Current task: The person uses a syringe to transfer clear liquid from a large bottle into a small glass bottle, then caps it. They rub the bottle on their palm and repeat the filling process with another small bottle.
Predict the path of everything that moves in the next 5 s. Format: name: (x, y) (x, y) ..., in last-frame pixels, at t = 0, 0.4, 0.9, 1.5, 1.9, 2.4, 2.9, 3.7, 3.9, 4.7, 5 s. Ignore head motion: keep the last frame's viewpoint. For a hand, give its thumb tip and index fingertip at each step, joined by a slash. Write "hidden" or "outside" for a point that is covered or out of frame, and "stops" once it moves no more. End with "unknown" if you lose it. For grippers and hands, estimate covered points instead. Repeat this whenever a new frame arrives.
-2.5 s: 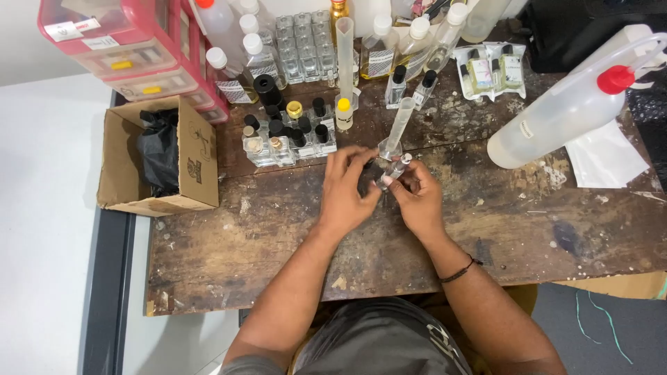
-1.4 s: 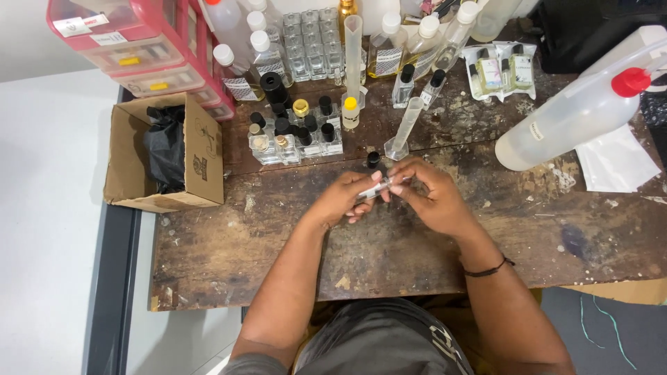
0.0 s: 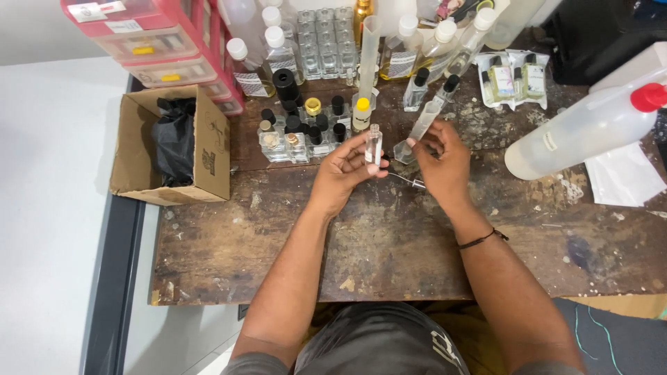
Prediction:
small clear glass bottle with white label: (373, 149) (368, 154) (370, 155) (363, 154) (362, 154) (365, 154) (373, 154) (380, 155) stops
silver spray pump with dip tube: (417, 183) (417, 183) (417, 183) (414, 227) (410, 192) (395, 178) stops
short plastic graduated cylinder: (420, 127) (419, 127) (418, 129) (419, 130) (419, 130) (419, 130) (418, 128) (449, 133) (448, 133) (454, 134) (455, 134)
left hand: (376, 171)/(371, 135) (380, 162)/(382, 152) (362, 149)/(381, 141) (357, 148)/(373, 136) (357, 147)/(372, 137) (361, 148)/(373, 137) (369, 156)/(372, 140) (378, 163)/(378, 144) (380, 163)/(379, 145) stops
right hand: (410, 139)/(422, 121) (410, 141)/(424, 124) (410, 143)/(425, 122) (409, 239)/(404, 214) (409, 198)/(414, 188) (404, 175)/(413, 167) (417, 135)/(428, 123) (450, 135)/(443, 122) (445, 136)/(440, 123) (453, 136)/(441, 122) (454, 136)/(441, 125)

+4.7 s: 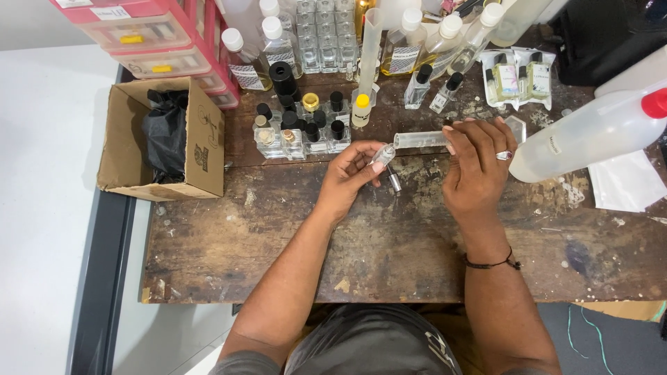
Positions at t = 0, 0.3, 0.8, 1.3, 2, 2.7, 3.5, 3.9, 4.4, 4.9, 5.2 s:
small clear glass bottle with white label: (382, 158) (383, 157) (383, 159) (383, 159) (384, 159) (382, 160) (386, 164) (389, 172) (413, 160) (405, 171) (379, 206)
short plastic graduated cylinder: (456, 136) (458, 136) (460, 136) (461, 137) (461, 137) (439, 125) (437, 119) stops
left hand: (381, 165)/(382, 147) (381, 165)/(382, 147) (383, 166)/(382, 148) (383, 166)/(383, 148) (383, 166)/(383, 148) (379, 164)/(381, 146) (384, 167)/(384, 148) (387, 172)/(389, 153) (349, 152)/(376, 146) (336, 148)/(364, 147) (336, 147)/(365, 146)
right hand: (455, 139)/(443, 124) (457, 139)/(443, 126) (461, 139)/(444, 126) (465, 139)/(444, 127) (461, 139)/(443, 127) (432, 133)/(441, 119) (369, 194)/(395, 144) (382, 178)/(396, 145) (400, 166)/(417, 138) (382, 181)/(428, 138) (362, 226)/(387, 178)

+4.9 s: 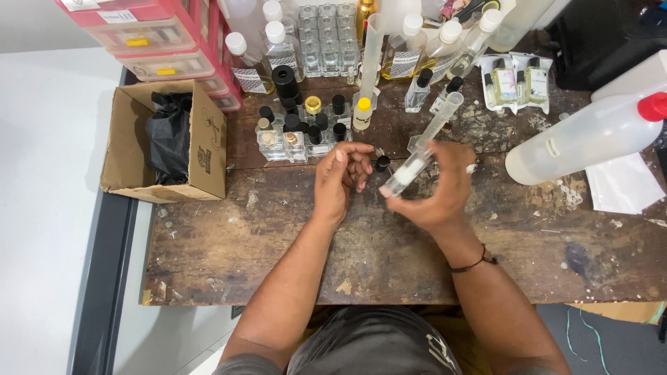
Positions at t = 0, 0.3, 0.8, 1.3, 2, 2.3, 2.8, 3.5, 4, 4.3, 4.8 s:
small clear glass bottle with white label: (406, 173) (381, 207) (415, 188) (402, 176) (391, 176) (402, 170) (388, 190) (387, 189) (420, 165) (403, 175) (393, 184)
left hand: (338, 150)/(366, 150) (338, 150)/(366, 149) (341, 152)/(369, 151) (386, 175)/(400, 169) (399, 193)/(394, 163) (336, 149)/(366, 143) (360, 157)/(385, 163) (385, 185)/(396, 173) (352, 147)/(372, 156) (342, 144)/(363, 156) (373, 161)/(390, 171)
right hand: (384, 183)/(429, 141) (364, 227)/(389, 180) (400, 185)/(443, 151) (380, 186)/(420, 148) (393, 182)/(406, 147) (397, 179)/(400, 155) (373, 195)/(405, 160) (377, 208)/(402, 162) (424, 166)/(396, 156) (390, 186)/(402, 161) (384, 200)/(406, 161)

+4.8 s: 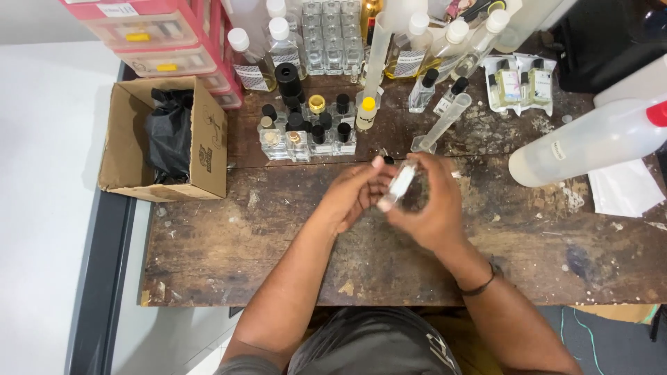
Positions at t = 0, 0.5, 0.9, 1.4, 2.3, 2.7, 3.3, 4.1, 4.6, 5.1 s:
small clear glass bottle with white label: (399, 184) (391, 189) (396, 187) (401, 179) (378, 153) (385, 155) (398, 172) (398, 182) (398, 184) (406, 189)
silver spray pump with dip tube: hidden hidden hidden hidden (420, 177) (457, 167) (432, 162) (433, 174) (430, 177) (437, 184)
left hand: (379, 161)/(395, 171) (401, 192)/(395, 169) (353, 145)/(378, 163) (389, 172)/(395, 165) (376, 160)/(377, 141) (386, 168)/(379, 146) (400, 184)/(400, 162) (406, 190)/(404, 169) (407, 193)/(405, 173) (410, 196)/(409, 182)
right hand: (390, 201)/(412, 161) (385, 198)/(402, 161) (377, 205)/(415, 156) (387, 191)/(421, 149) (411, 183)/(422, 176) (447, 166)/(463, 163) (455, 167)/(433, 171) (432, 185)/(417, 148) (427, 189)/(411, 158) (433, 162)/(425, 146)

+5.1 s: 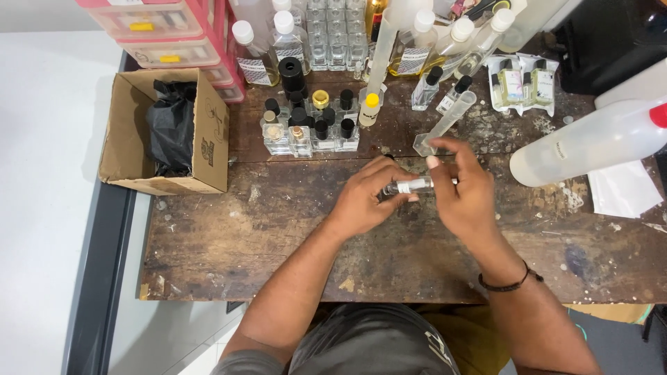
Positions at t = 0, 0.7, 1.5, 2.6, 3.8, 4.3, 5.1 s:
small clear glass bottle with white label: (409, 186) (394, 175) (401, 179) (406, 177) (407, 181) (414, 179) (417, 174)
silver spray pump with dip tube: (440, 182) (409, 145) (425, 161) (430, 156) (412, 166) (418, 163) (421, 158)
left hand: (412, 194)/(411, 180) (386, 166)/(408, 167) (392, 172)/(411, 169) (394, 172)/(410, 173) (299, 173)/(352, 137) (298, 172)/(354, 133) (312, 157)/(359, 154)
right hand: (436, 161)/(428, 144) (435, 163)/(416, 143) (421, 158)/(425, 146) (412, 163)/(403, 143) (415, 160)/(396, 178) (420, 157)/(402, 175) (423, 155)/(407, 170)

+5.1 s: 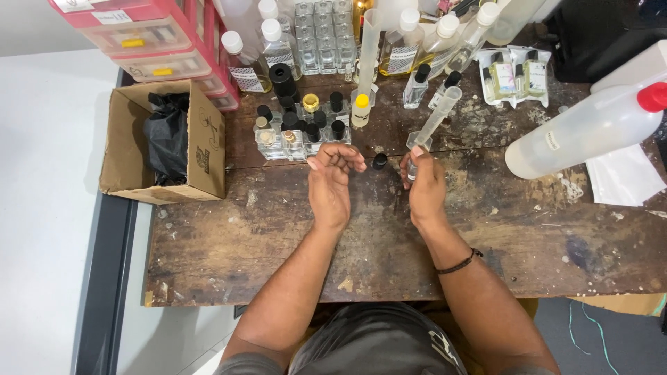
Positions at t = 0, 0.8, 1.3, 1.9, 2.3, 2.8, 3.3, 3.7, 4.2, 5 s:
small clear glass bottle with white label: (412, 171) (396, 176) (367, 175) (319, 174) (330, 178) (318, 175) (328, 182) (371, 221) (354, 207) (324, 184)
silver spray pump with dip tube: (415, 155) (406, 149) (360, 151) (310, 159) (325, 168) (310, 164) (322, 172) (373, 213) (347, 193) (302, 157)
left hand: (304, 159)/(351, 153) (353, 155)/(376, 132) (368, 158)/(376, 151) (308, 158)/(330, 180) (328, 165)/(340, 184) (310, 159)/(329, 182) (324, 165)/(339, 187) (362, 207)/(393, 227) (403, 363)/(444, 370) (284, 162)/(315, 153)
right hand: (417, 151)/(402, 167) (392, 166)/(392, 157) (377, 174)/(380, 164) (451, 163)/(417, 142) (463, 174)/(434, 141) (456, 181)/(428, 143) (459, 179)/(433, 144) (427, 161)/(410, 163) (385, 175)/(376, 169) (422, 293)/(369, 302)

